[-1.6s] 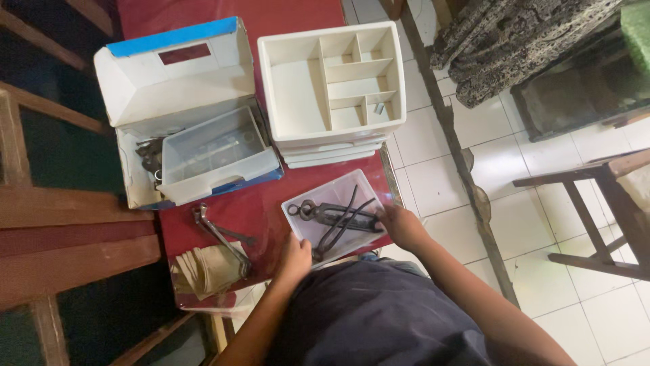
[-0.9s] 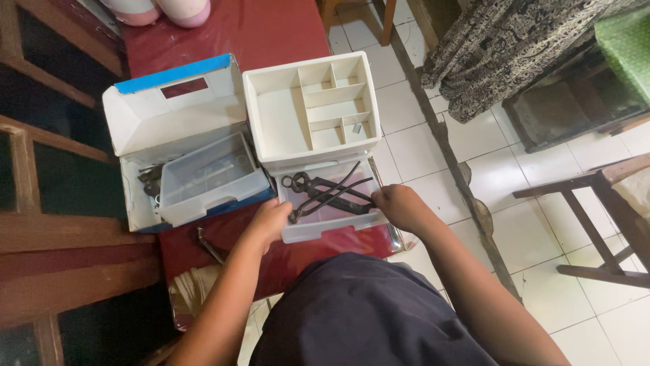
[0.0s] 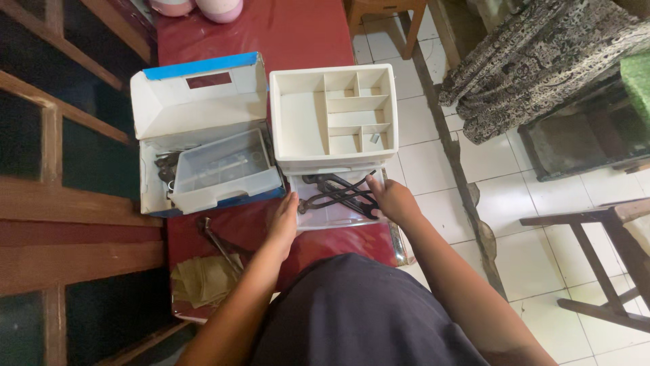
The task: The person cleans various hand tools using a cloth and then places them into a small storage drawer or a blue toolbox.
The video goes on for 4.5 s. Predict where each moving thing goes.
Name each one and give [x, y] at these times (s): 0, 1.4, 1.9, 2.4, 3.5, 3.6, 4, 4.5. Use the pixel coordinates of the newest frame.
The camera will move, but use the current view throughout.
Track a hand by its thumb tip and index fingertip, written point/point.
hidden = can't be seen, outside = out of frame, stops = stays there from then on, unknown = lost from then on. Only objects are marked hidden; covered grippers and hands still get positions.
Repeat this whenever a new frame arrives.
clear plastic drawer with pliers: [337, 200] [346, 175] [340, 175] [336, 169] stops
clear plastic drawer: [223, 170] [223, 170] [223, 170] [223, 170] [227, 181] [249, 205] [309, 237] [342, 219]
left hand: [294, 196]/[298, 191] [297, 179]/[305, 181] [295, 182]/[303, 182] [290, 187]/[304, 187] [231, 217]/[237, 220] [244, 242]/[244, 243] [294, 278]/[299, 280] [212, 243]/[200, 246]
right hand: [368, 177]/[381, 196] [381, 179]/[393, 168] [381, 173]/[373, 182] [378, 172]/[369, 179] [356, 212]/[348, 214] [347, 213]/[340, 216] [338, 249]/[336, 245] [367, 229]/[373, 219]

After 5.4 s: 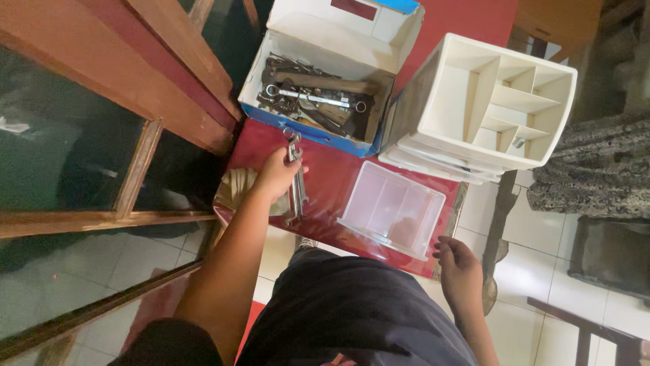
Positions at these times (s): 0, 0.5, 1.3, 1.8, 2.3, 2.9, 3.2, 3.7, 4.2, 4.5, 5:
clear plastic drawer with pliers: [445, 163] [445, 163] [445, 163] [445, 163] [445, 163] [445, 163] [445, 163] [445, 163] [445, 163] [440, 174] [435, 177]
clear plastic drawer: [393, 210] [393, 210] [390, 203] [385, 197] [407, 210] [425, 200] [426, 190] [433, 176] [428, 173] stops
pair of metal wrenches: [296, 177] [384, 206] [380, 197] [397, 201] [397, 201] [397, 201] [397, 201] hidden hidden hidden hidden
left hand: [299, 162]/[300, 158] [385, 185]/[390, 178] [364, 246]/[365, 228] [336, 203]/[338, 192] [366, 215]/[356, 214] [385, 195]/[374, 199] [374, 178]/[374, 184] [372, 179]/[378, 168] [364, 190]/[371, 183] [385, 193]/[391, 189] [358, 200]/[363, 197]
right hand: [444, 246]/[439, 241] [394, 217]/[381, 223] [389, 214]/[388, 217] [447, 220]/[445, 211] [447, 236]/[440, 239] [466, 219]/[456, 226] [464, 211]/[460, 206] [490, 189]/[471, 188] [483, 205]/[469, 198] [455, 172]/[430, 175] [441, 185]/[429, 184]

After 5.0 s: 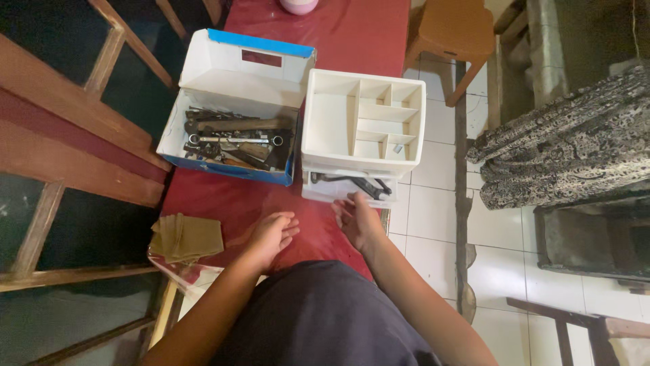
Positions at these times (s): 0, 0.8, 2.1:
clear plastic drawer with pliers: [348, 187] [340, 228] [318, 227]
black steel pincers: [355, 183] [355, 183] [395, 227]
left hand: [284, 219]/[292, 216] [304, 228]/[309, 222] [299, 234]/[304, 223]
right hand: [354, 193]/[346, 194] [351, 262]/[342, 265] [378, 216]/[394, 213]

